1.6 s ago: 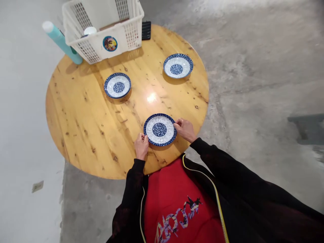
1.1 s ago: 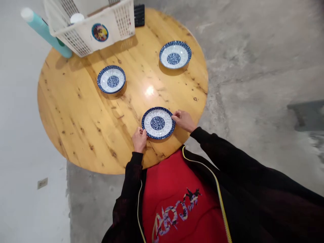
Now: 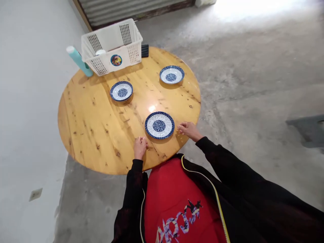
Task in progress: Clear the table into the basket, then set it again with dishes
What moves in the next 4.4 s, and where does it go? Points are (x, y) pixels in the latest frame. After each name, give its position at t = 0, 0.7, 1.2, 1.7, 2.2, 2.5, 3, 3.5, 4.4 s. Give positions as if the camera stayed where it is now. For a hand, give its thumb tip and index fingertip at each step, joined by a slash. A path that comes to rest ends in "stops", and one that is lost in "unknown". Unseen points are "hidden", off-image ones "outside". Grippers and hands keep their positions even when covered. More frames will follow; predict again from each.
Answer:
blue and white patterned plate: (122, 91) (122, 91) (124, 94) (122, 91) (107, 134) (105, 141) (107, 140) (104, 138) (102, 139)
left hand: (145, 138)/(145, 141) (118, 114)/(119, 117) (115, 100)/(113, 102) (105, 93)/(110, 101) (98, 132)/(94, 136) (97, 138)/(95, 142) (98, 136)/(96, 139) (94, 134)/(92, 138) (93, 134)/(90, 138)
right hand: (179, 128)/(179, 131) (147, 99)/(146, 100) (134, 92)/(136, 93) unknown

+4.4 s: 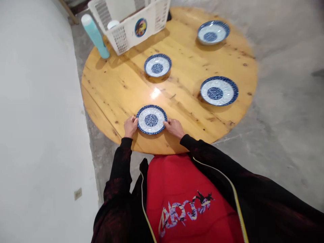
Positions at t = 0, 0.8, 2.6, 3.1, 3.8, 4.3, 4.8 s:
blue and white patterned plate: (158, 66) (158, 66) (114, 105) (105, 106) (99, 88) (103, 89) (105, 90)
left hand: (137, 118)/(136, 122) (132, 107)/(133, 111) (110, 108)/(109, 113) (97, 104)/(93, 108) (96, 83)/(91, 85) (100, 83)/(98, 86) (101, 84)/(97, 85)
right hand: (165, 121)/(169, 127) (179, 107)/(179, 111) unknown

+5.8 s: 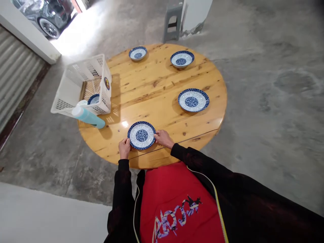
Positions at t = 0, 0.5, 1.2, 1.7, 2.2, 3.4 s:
right hand: (155, 135)/(154, 139) (155, 135)/(155, 140) (153, 135)/(152, 139) (154, 136)/(153, 140) (156, 135)/(157, 142) (263, 144)/(251, 145)

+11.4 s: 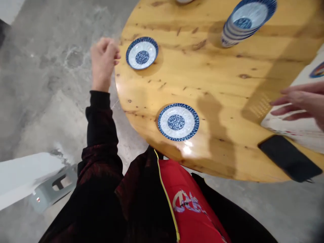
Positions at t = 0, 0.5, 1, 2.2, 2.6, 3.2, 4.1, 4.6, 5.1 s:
blue and white patterned bowl: (252, 14) (252, 14) (252, 14) (252, 11) (223, 55) (182, 118) (181, 121) stops
left hand: (115, 46)/(120, 51) (73, 100)/(79, 103) (127, 35)/(129, 42) (242, 6)/(243, 4) unknown

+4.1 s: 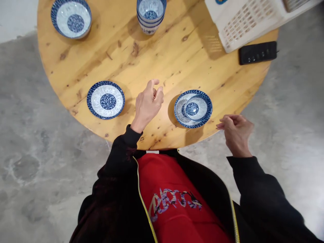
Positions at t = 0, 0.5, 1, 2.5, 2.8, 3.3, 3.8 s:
blue and white patterned bowl: (151, 8) (151, 8) (151, 8) (151, 8) (151, 8) (150, 10) (118, 51)
left hand: (160, 89)/(161, 85) (112, 132)/(115, 127) (111, 159)/(113, 153) (78, 33)/(83, 41) (121, 7)/(120, 16) (137, 8)/(134, 13) (106, 48)/(93, 51)
right hand: (222, 120)/(222, 118) (202, 115)/(203, 117) (210, 118)/(209, 114) (144, 52)/(141, 54) (158, 21)/(156, 25) (160, 20)/(162, 22) (133, 69)/(132, 69)

